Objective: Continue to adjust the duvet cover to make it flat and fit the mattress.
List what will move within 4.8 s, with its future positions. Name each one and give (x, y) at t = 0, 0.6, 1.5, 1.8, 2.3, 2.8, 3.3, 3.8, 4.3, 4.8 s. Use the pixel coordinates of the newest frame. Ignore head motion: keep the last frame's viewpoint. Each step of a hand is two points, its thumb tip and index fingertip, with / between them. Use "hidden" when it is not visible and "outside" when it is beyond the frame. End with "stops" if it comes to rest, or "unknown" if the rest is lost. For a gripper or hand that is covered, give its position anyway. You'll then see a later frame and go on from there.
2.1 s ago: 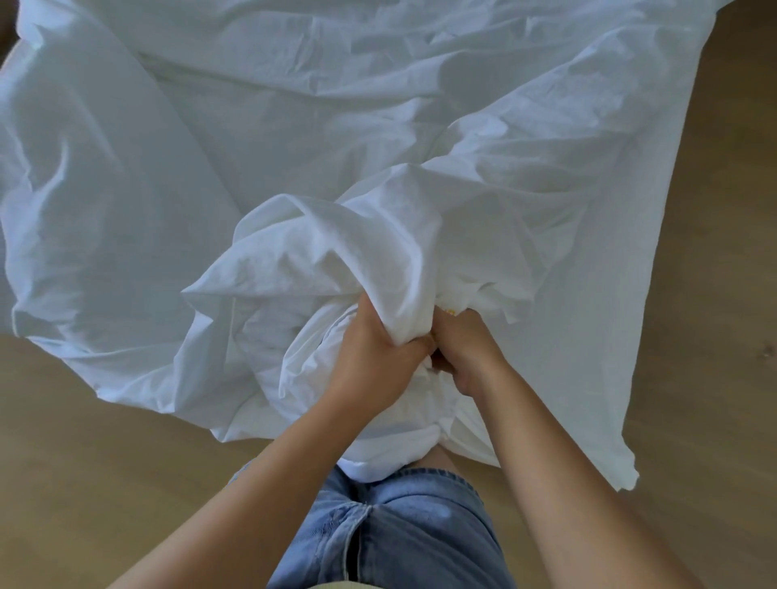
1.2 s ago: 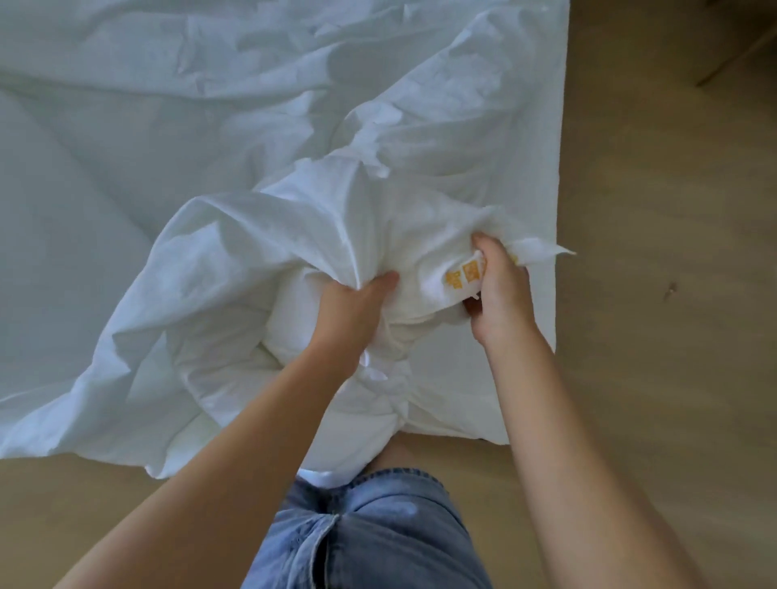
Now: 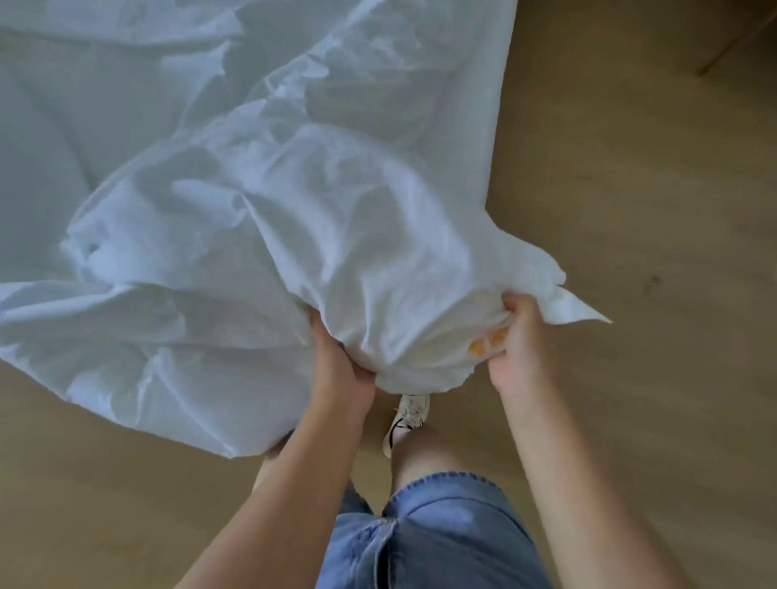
white duvet in its cover: (255, 200) (287, 291) (347, 308) (341, 301) (376, 258) (351, 241) (259, 290) (259, 320) (145, 278) (200, 279)
left hand: (327, 286)/(354, 286) (322, 385)/(331, 393) (378, 400)/(404, 399) (387, 366)/(394, 366) (565, 311)/(531, 322) (329, 308)/(318, 353) (206, 454)/(211, 432) (222, 431)/(243, 419) (104, 285)/(126, 243) (165, 407)/(172, 391)
right hand: (496, 296)/(486, 288) (492, 381)/(494, 369) (444, 321)/(464, 338) (393, 340)/(403, 343) (568, 302)/(563, 305) (429, 335)/(421, 309) (352, 407)/(338, 391) (306, 479)/(293, 467) (198, 271)/(189, 251) (288, 361)/(262, 346)

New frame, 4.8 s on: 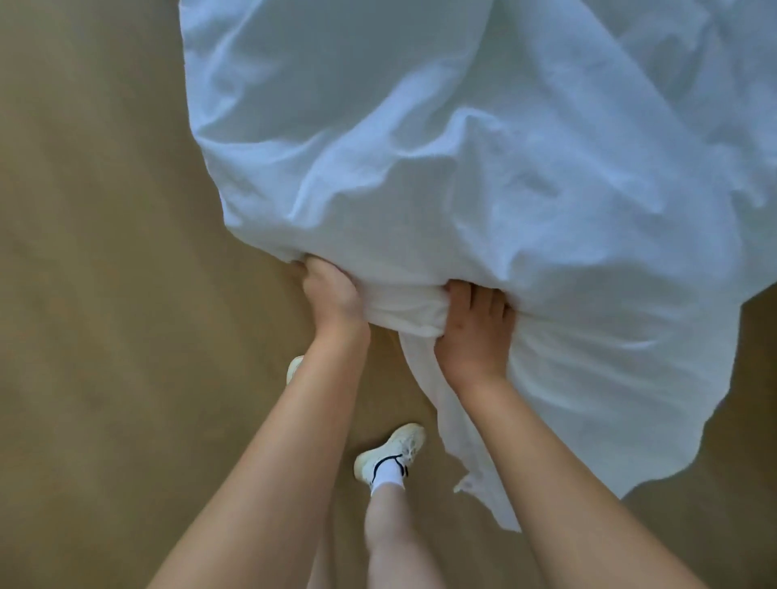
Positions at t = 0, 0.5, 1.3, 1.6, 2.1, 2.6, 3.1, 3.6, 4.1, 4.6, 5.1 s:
white duvet in its cover: (498, 188) (512, 254) (651, 54) (651, 54) (651, 54) (651, 54) (651, 54) outside outside outside outside
left hand: (317, 251)/(331, 240) (379, 325)/(370, 316) outside outside/(773, 515) outside outside outside outside outside outside outside
right hand: (462, 338)/(455, 300) (450, 412)/(435, 351) outside outside outside outside outside outside outside outside outside

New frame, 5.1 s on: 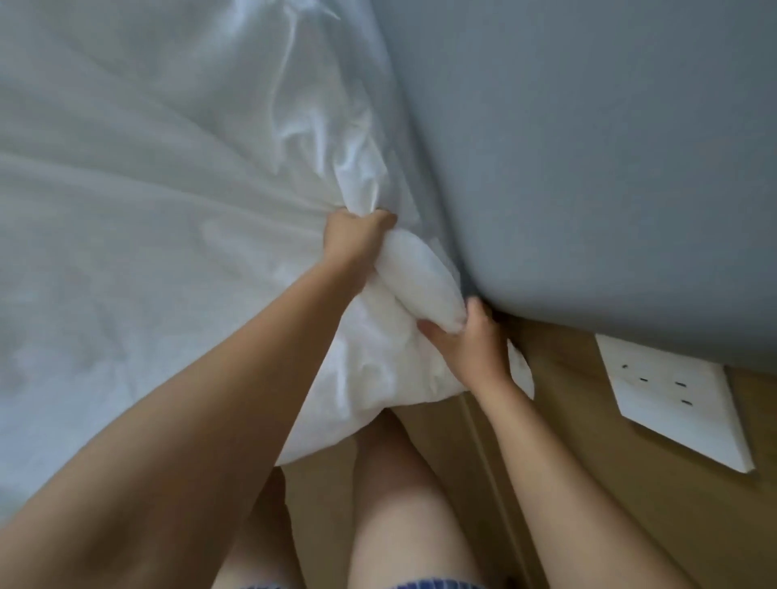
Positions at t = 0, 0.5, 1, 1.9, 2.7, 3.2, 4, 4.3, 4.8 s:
white duvet in its cover: (194, 219) (233, 244) (114, 149) outside outside outside (129, 130) (118, 211) (153, 247)
left hand: (392, 217)/(383, 219) (449, 237)/(443, 238) (220, 64)/(222, 69) outside outside outside (131, 106)/(116, 102) (240, 281)/(199, 251) (210, 302)/(195, 318)
right hand: (415, 320)/(446, 314) (467, 344)/(493, 328) (344, 129)/(376, 101) outside outside outside (272, 161)/(286, 125) (226, 230)/(261, 209) (278, 304)/(288, 308)

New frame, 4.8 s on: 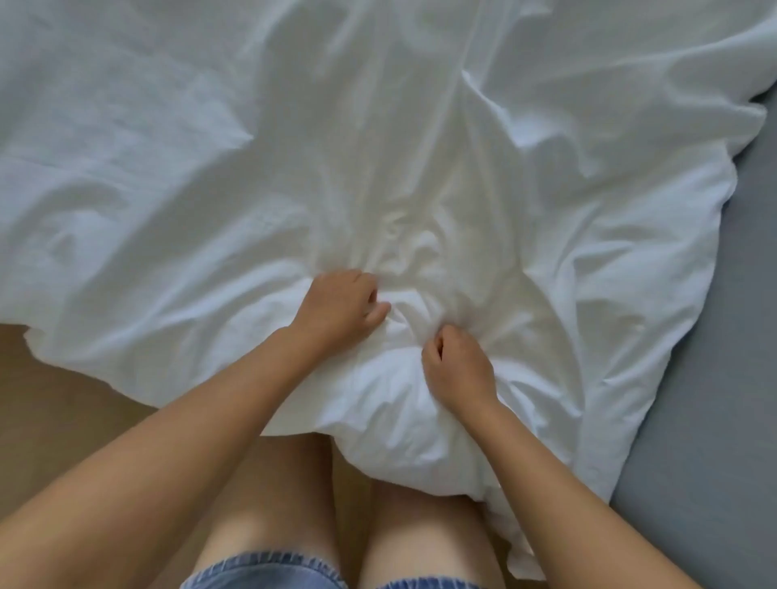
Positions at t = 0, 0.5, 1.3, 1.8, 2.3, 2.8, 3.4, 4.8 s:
white duvet in its cover: (382, 219) (338, 230) (325, 274) (320, 300) (355, 304) (383, 340) (360, 357) (334, 367)
left hand: (387, 298)/(366, 299) (355, 338)/(342, 343) (261, 379)/(265, 419) (150, 412)/(150, 448) (331, 390)/(337, 397) (332, 421)/(333, 429) (319, 471)/(311, 458) (175, 392)/(220, 387)
right hand: (430, 338)/(435, 349) (404, 346)/(408, 359) (389, 463)/(379, 481) (403, 443)/(393, 446) (486, 464)/(457, 439) (477, 510)/(480, 526) (497, 512)/(472, 487) (427, 489)/(399, 461)

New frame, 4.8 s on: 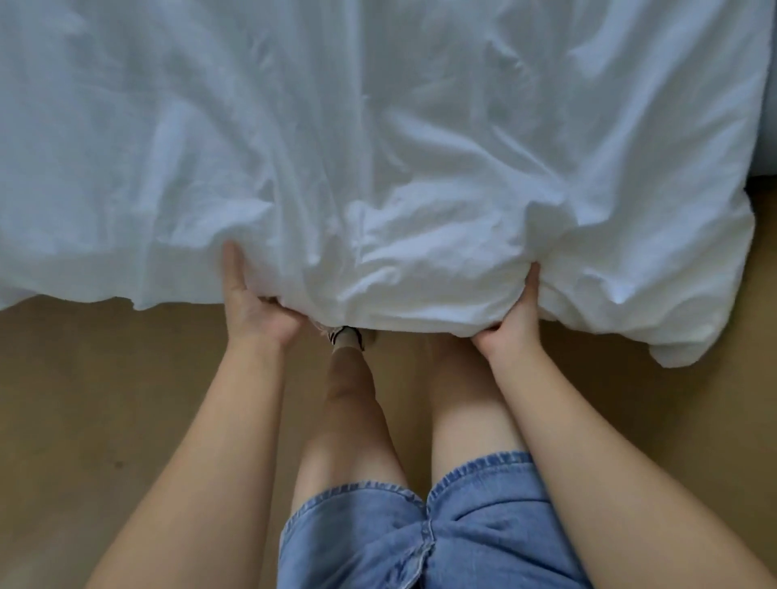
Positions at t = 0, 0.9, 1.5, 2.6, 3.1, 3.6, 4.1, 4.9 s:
white duvet in its cover: (382, 164) (227, 169) (129, 200) (77, 192) (119, 192) (183, 172) (187, 171) (165, 198)
left hand: (244, 234)/(286, 236) (170, 282)/(185, 299) (98, 337)/(75, 378) outside/(2, 247) (77, 291)/(102, 274) (179, 265)/(174, 256) (160, 289)/(177, 272) (160, 346)/(153, 345)
right hand: (527, 255)/(487, 256) (307, 273)/(293, 305) (201, 226)/(248, 229) (134, 279)/(149, 290) (209, 285)/(207, 300) (252, 261)/(255, 283) (233, 200)/(236, 204) (272, 313)/(262, 301)

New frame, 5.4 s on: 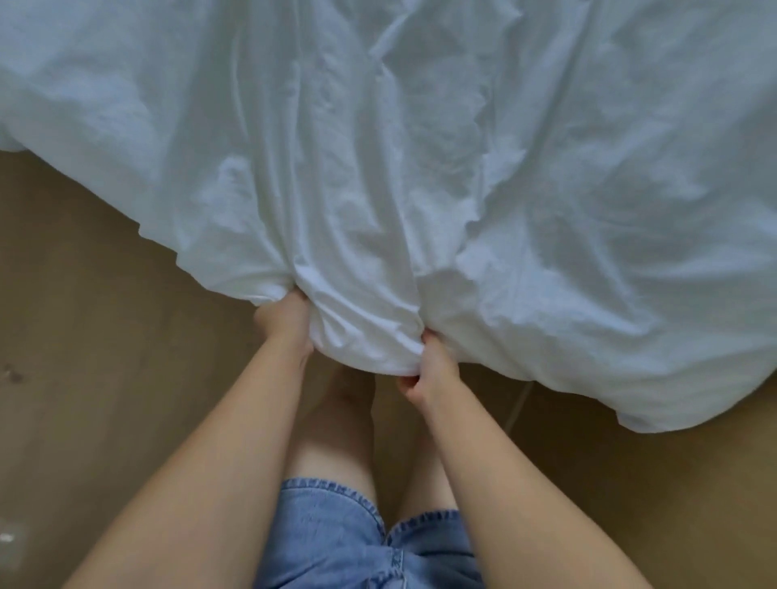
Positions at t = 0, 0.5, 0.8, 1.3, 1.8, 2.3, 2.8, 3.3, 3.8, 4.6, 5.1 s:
white duvet in its cover: (431, 176) (413, 183) (413, 181) (495, 217) (543, 224) (578, 217) (572, 222) (558, 203) (402, 132) (235, 31) (190, 2)
left hand: (311, 283)/(296, 286) (306, 277)/(295, 290) (297, 285)/(292, 301) (445, 251)/(433, 273) (480, 292)/(489, 303) (575, 267)/(542, 279) (518, 256)/(497, 271) (453, 260)/(457, 266) (321, 207)/(308, 223) (174, 114)/(137, 127) (144, 125)/(104, 110)
right hand: (412, 323)/(410, 337) (391, 222)/(400, 235) (388, 248)/(395, 252) (552, 282)/(553, 301) (603, 320)/(615, 338) (708, 330)/(752, 356) (721, 337)/(736, 353) (609, 311)/(653, 283) (385, 227)/(422, 202) (205, 96)/(232, 132) (185, 102)/(196, 119)

